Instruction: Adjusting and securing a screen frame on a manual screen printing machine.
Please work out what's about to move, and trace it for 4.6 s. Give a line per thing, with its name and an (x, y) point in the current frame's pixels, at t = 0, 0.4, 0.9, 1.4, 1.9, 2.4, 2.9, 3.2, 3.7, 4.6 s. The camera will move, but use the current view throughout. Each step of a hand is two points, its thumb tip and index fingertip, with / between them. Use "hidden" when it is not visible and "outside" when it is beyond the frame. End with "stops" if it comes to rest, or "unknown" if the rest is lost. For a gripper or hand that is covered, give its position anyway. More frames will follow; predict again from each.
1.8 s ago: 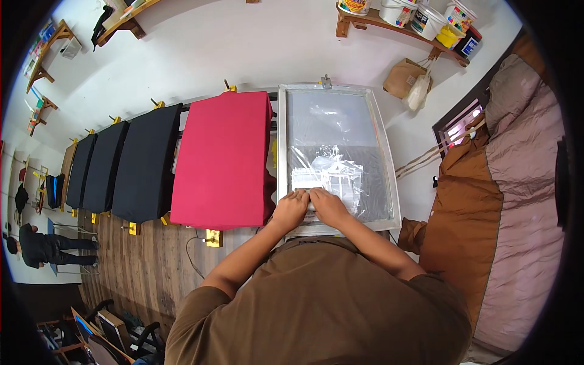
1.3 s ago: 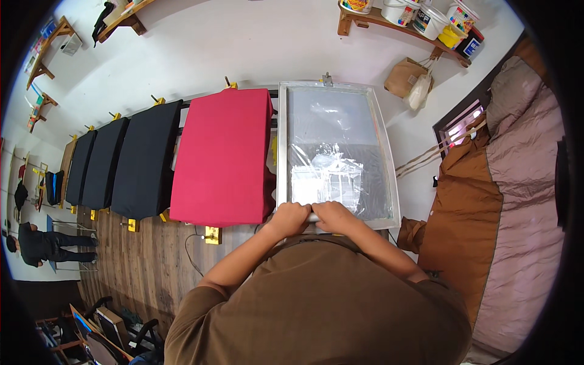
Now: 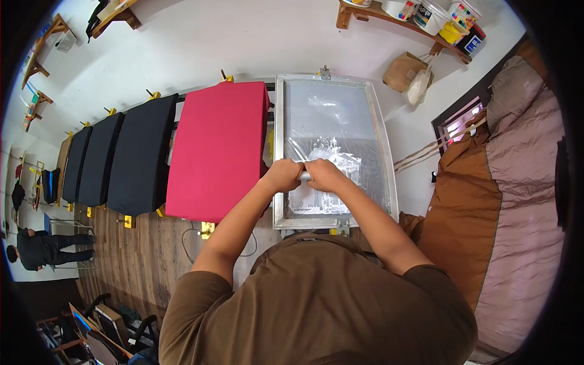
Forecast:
metal-handled squeegee: (304, 173) (307, 194) (309, 213) (307, 194) (305, 164) (305, 173) (308, 206) (307, 200) (305, 157) (307, 190)
left hand: (296, 181)/(296, 173) (300, 196)/(297, 193) (301, 213)/(299, 210) (300, 204)/(299, 200) (297, 174)/(299, 170) (298, 179)/(298, 175) (300, 208)/(300, 203) (302, 209)/(299, 204) (299, 168)/(301, 162) (299, 196)/(298, 193)
right hand: (313, 181)/(311, 173) (315, 202)/(313, 193) (315, 219)/(315, 208) (314, 205)/(315, 196) (311, 175)/(314, 168) (311, 181)/(311, 172) (314, 211)/(312, 200) (314, 208)/(314, 199) (311, 167)/(312, 159) (313, 198)/(315, 190)

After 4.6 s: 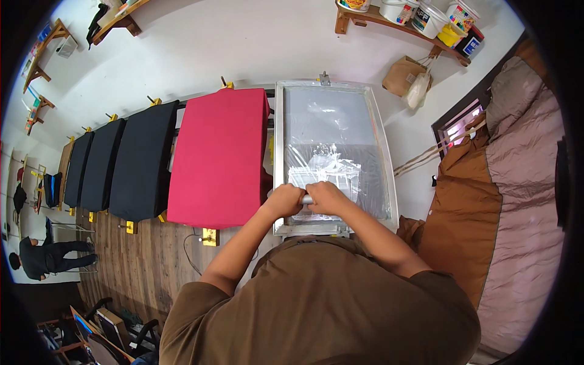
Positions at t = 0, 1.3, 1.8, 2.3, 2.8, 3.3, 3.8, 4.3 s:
metal-handled squeegee: (307, 197) (306, 171) (305, 178) (307, 203) (308, 206) (305, 165) (304, 164) (305, 175)
left hand: (299, 202)/(298, 199) (301, 181)/(302, 175) (299, 184)/(299, 180) (300, 207)/(303, 195) (302, 215)/(300, 210) (300, 177)/(302, 168) (295, 173)/(298, 168) (292, 179)/(297, 179)
right hand: (313, 205)/(314, 196) (312, 180)/(312, 173) (310, 185)/(310, 176) (313, 209)/(311, 198) (314, 214)/(315, 206) (311, 174)/(308, 166) (310, 173)/(310, 166) (312, 183)/(313, 175)

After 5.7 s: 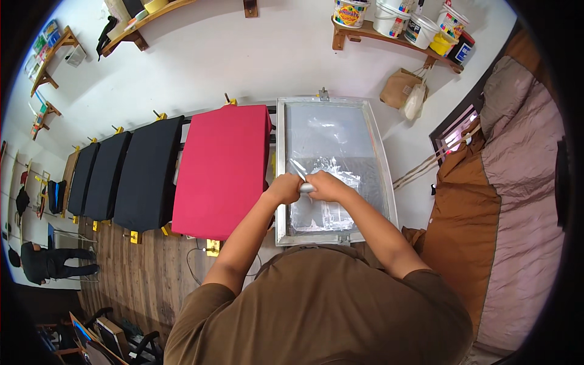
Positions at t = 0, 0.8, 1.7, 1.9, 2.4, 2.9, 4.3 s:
metal-handled squeegee: (306, 185) (310, 227) (307, 192) (307, 207) (309, 224) (306, 179) (311, 227)
left hand: (294, 192)/(298, 190) (303, 229)/(303, 224) (297, 197)/(300, 194) (298, 210)/(301, 204) (299, 229)/(300, 227) (296, 188)/(300, 184) (303, 229)/(302, 228)
right hand: (312, 194)/(313, 186) (318, 232)/(316, 222) (313, 198)/(312, 189) (313, 213)/(312, 203) (314, 230)/(315, 221) (312, 188)/(313, 180) (316, 232)/(317, 222)

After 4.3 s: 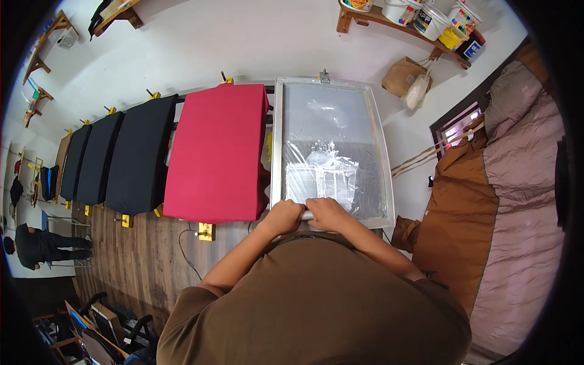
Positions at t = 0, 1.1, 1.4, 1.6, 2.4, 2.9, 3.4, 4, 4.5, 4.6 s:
metal-handled squeegee: (307, 213) (304, 193) (306, 210) (305, 202) (300, 164) (301, 161) (300, 162) (305, 186) (305, 212) (305, 204)
left hand: (298, 215)/(297, 214) (296, 197)/(297, 190) (296, 215)/(295, 211) (295, 211)/(297, 207) (290, 172)/(296, 164) (293, 168)/(298, 161) (291, 171)/(297, 164) (293, 191)/(297, 190) (295, 215)/(295, 215) (294, 210)/(295, 208)
right hand: (311, 219)/(312, 208) (311, 199)/(309, 188) (313, 215)/(311, 204) (313, 210)/(310, 200) (308, 173)/(305, 164) (308, 170)/(306, 162) (307, 171)/(304, 162) (311, 193)/(311, 184) (311, 219)/(311, 208) (312, 213)/(310, 202)

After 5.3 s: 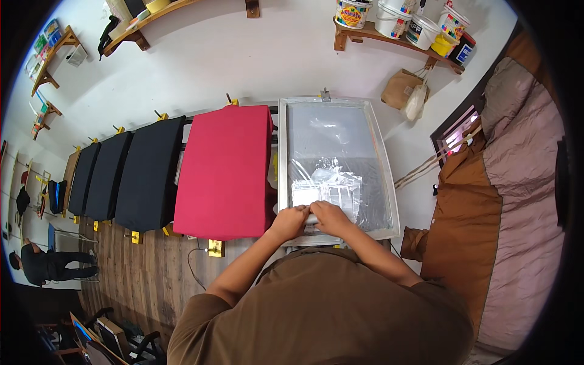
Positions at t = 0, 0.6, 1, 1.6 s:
metal-handled squeegee: (310, 216) (312, 234) (310, 238) (310, 239)
left hand: (302, 219)/(305, 211) (308, 246)/(308, 226) (306, 256)/(309, 228) (286, 204)/(271, 198)
right hand: (318, 221)/(316, 211) (317, 243)/(315, 227) (316, 251)/(315, 231) (387, 196)/(400, 190)

